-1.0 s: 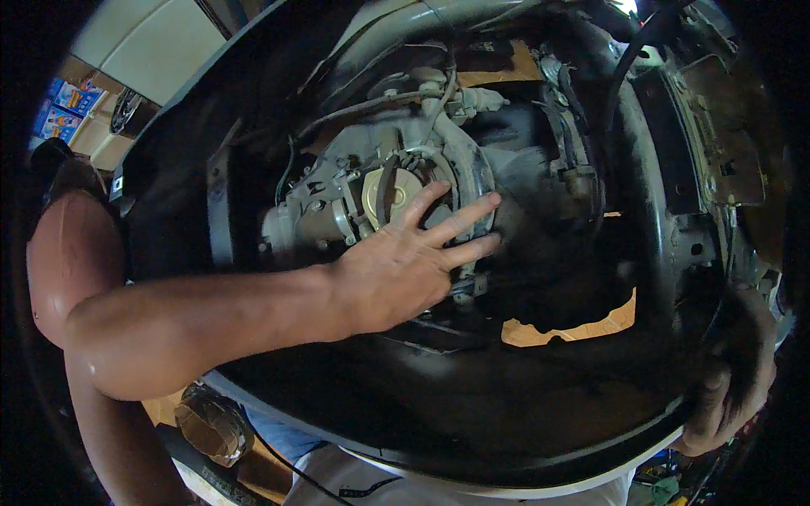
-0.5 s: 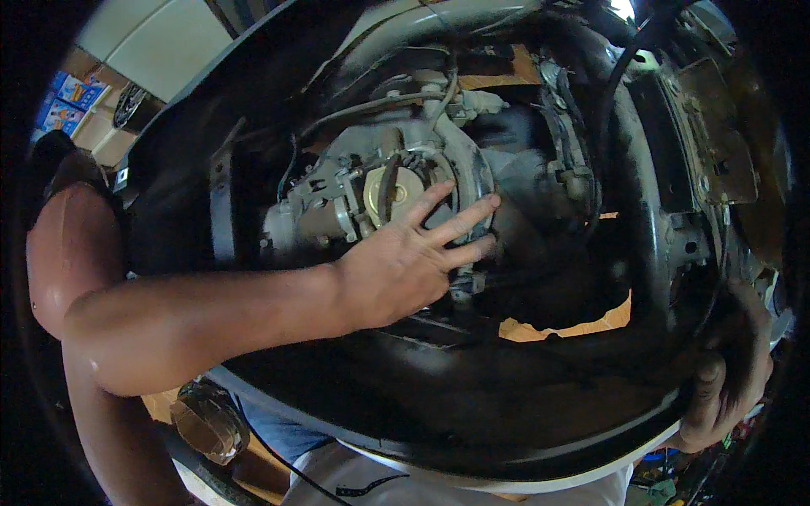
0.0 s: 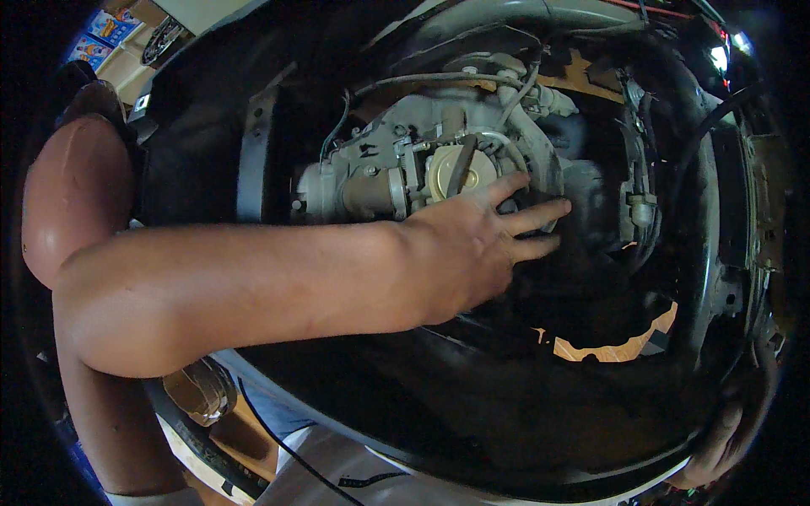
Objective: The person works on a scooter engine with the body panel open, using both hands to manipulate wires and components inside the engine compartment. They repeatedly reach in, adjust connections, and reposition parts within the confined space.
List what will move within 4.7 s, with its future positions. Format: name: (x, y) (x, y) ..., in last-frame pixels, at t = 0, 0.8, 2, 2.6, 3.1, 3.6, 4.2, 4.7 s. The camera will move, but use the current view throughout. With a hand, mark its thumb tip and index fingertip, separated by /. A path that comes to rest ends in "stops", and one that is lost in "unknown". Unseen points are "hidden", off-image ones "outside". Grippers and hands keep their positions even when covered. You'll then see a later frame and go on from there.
left hand: (475, 288)/(461, 285) (475, 286)/(471, 282) (215, 174)/(212, 124) unknown
right hand: (741, 401)/(758, 339) (736, 393)/(758, 338) (738, 347)/(743, 338) (717, 320)/(745, 292) unknown

